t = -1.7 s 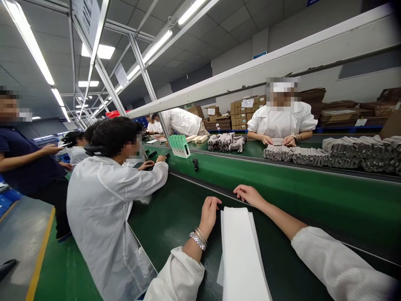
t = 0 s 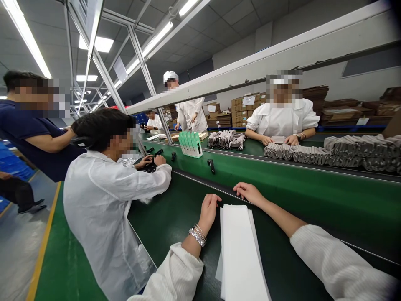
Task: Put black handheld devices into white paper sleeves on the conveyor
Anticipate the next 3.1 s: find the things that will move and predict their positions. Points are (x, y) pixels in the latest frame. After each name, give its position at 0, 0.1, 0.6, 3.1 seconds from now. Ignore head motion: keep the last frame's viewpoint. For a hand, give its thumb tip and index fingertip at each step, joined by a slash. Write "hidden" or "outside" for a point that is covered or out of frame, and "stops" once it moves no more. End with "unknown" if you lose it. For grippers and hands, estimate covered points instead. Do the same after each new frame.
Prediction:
black handheld device: (211, 166) (211, 166) (211, 166) (244, 182)
right hand: (239, 191)/(234, 191) (239, 191)/(234, 191) (239, 191)/(234, 191) (234, 199)/(242, 166)

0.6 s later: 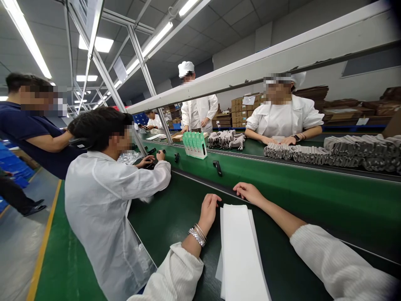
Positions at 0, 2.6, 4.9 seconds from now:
black handheld device: (217, 168) (243, 182) hidden
right hand: (239, 191)/(234, 191) (234, 199)/(242, 166) unknown

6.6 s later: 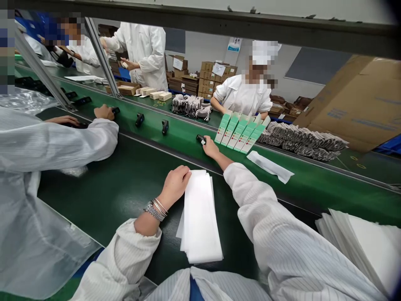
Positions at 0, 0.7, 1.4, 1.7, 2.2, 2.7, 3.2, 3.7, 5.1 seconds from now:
black handheld device: (202, 140) (217, 147) (214, 153) (214, 152) (212, 155) hidden hidden hidden hidden
black handheld device: (165, 127) (165, 127) (165, 127) (165, 127) (165, 127) (165, 127) (202, 139) (208, 150) hidden
black handheld device: (140, 120) (140, 120) (140, 120) (140, 120) (140, 120) (140, 120) (140, 120) (140, 120) (198, 137)
white paper sleeve: (202, 216) (202, 216) (201, 215) (202, 215) (203, 214) (205, 189) (253, 163) stops
white paper sleeve: hidden hidden hidden hidden hidden hidden (200, 216) (202, 217) (227, 154)
left hand: (190, 172)/(188, 179) (192, 173)/(192, 178) (191, 175)/(190, 177) (190, 172)/(192, 176) (197, 176)/(197, 177) (187, 166)/(186, 168) (189, 172)/(189, 176) (195, 175)/(192, 176) (190, 171)/(189, 174)
right hand: (204, 146)/(205, 137) (210, 152)/(221, 132) (206, 156)/(221, 133) (211, 148)/(222, 134) (207, 152)/(217, 134) (199, 158)/(196, 162) (203, 144)/(206, 138) (203, 155)/(213, 135) (197, 144)/(203, 132)

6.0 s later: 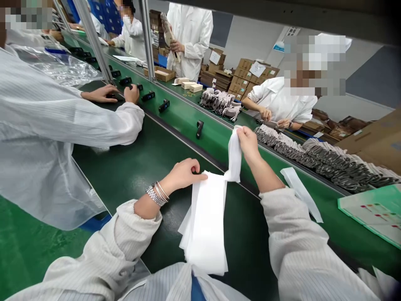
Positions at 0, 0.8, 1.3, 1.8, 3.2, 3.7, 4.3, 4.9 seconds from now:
black handheld device: (199, 129) (217, 134) (216, 162) hidden hidden hidden hidden hidden
black handheld device: (164, 105) (164, 105) (164, 105) (164, 105) (164, 105) (164, 105) (164, 105) (215, 135)
white paper sleeve: (234, 155) (338, 198) stops
white paper sleeve: (208, 222) (208, 222) (210, 218) (236, 154) (284, 171) stops
left hand: (205, 175)/(198, 174) (210, 176)/(205, 176) (214, 176)/(211, 176) (203, 161)/(203, 166) (203, 169)/(203, 172) (201, 168)/(201, 172) (207, 177)/(201, 176) (206, 174)/(203, 176)
right hand: (237, 131)/(234, 136) (216, 140)/(222, 130) (217, 161)/(211, 155) (235, 131)/(235, 137) (216, 163)/(212, 164) (216, 162)/(211, 164) (219, 162)/(214, 162) (210, 137)/(217, 131)

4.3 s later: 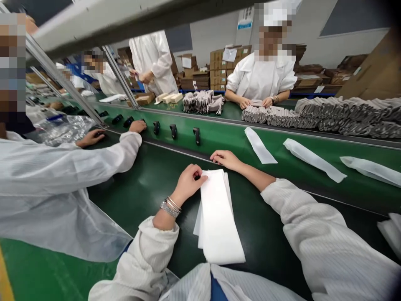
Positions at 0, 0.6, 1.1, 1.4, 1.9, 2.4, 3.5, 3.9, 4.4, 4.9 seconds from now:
black handheld device: (197, 135) (203, 137) (215, 147) (216, 145) (218, 143) hidden hidden hidden hidden hidden
black handheld device: (174, 130) (174, 130) (174, 130) (174, 130) (174, 130) (174, 130) (212, 144) hidden hidden hidden
black handheld device: (157, 127) (157, 127) (157, 127) (157, 127) (157, 127) (157, 127) (157, 127) (157, 127) (157, 127) (202, 145)
white paper sleeve: (220, 216) (220, 216) (220, 216) (220, 216) (217, 214) (213, 210) (249, 151) stops
white paper sleeve: hidden hidden hidden hidden hidden hidden (219, 216) (209, 211) (221, 143) (221, 143)
left hand: (205, 176)/(201, 178) (204, 175)/(202, 177) (205, 172)/(205, 174) (206, 173)/(203, 172) (205, 172)/(207, 173) (203, 167)/(202, 168) (206, 172)/(204, 173) (197, 164)/(198, 167) (204, 174)/(202, 178) (206, 171)/(204, 174)
right hand: (215, 159)/(211, 160) (201, 138)/(206, 130) (212, 150)/(223, 128) (212, 150)/(226, 124) (213, 147)/(230, 120) (205, 161)/(199, 163) (210, 148)/(219, 129) (201, 173)/(199, 178) (211, 137)/(212, 134) (209, 145)/(218, 126)

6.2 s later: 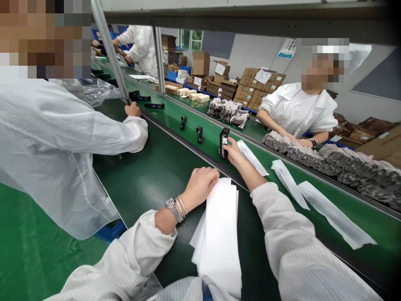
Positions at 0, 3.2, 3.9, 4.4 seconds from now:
black handheld device: (183, 122) (183, 122) (256, 158) hidden
white paper sleeve: hidden (215, 234) (215, 234) (216, 219)

